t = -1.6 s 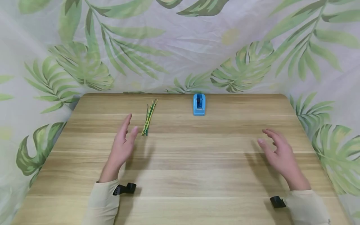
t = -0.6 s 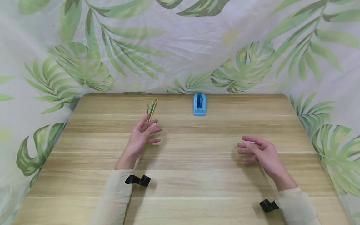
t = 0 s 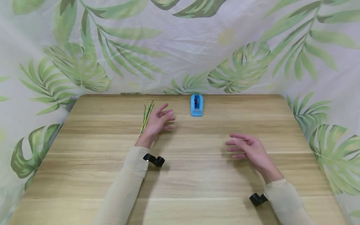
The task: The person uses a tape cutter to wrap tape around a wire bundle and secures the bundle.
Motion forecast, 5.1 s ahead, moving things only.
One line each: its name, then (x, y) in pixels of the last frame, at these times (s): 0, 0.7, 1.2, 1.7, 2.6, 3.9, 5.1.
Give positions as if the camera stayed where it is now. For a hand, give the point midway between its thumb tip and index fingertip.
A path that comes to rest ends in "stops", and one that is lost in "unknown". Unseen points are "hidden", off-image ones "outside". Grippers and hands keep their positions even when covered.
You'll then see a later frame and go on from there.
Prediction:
left hand: (164, 107) (177, 101) (184, 98) (187, 99) stops
right hand: (224, 136) (212, 131) (207, 128) (204, 127) (198, 116) (191, 109) (191, 108)

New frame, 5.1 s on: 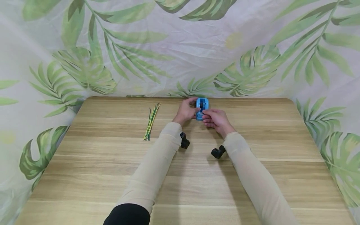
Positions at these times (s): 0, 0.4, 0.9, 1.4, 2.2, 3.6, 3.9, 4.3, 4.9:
right hand: (196, 111) (196, 111) (196, 111) (196, 111) (197, 112) (195, 117) (196, 118) stops

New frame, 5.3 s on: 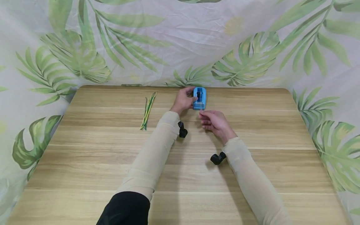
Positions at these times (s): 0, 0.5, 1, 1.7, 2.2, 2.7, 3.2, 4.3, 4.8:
clear tape strip: (200, 107) (200, 107) (200, 109) (200, 111) (200, 111) (201, 113) (201, 114) stops
right hand: (193, 112) (193, 114) (193, 116) (193, 119) (192, 121) (193, 122) (192, 123) (193, 127) (192, 128)

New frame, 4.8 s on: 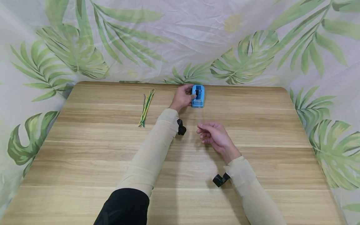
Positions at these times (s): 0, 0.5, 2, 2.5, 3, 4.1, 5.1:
left hand: (188, 90) (188, 90) (188, 90) (188, 91) (174, 96) (137, 110) (137, 111)
right hand: (191, 126) (191, 128) (194, 133) (193, 134) stops

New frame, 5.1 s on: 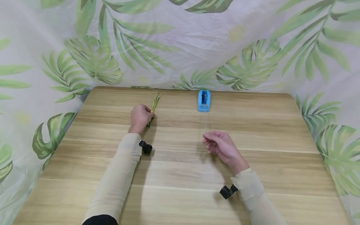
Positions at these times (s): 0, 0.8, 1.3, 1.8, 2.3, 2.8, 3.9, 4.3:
green and yellow wire bundle: (153, 110) (152, 109) (151, 110) (150, 110) (151, 111) (149, 113) (153, 116) (162, 121)
left hand: (146, 114) (146, 115) (145, 114) (145, 113) (145, 115) (142, 114) (145, 118) (154, 123)

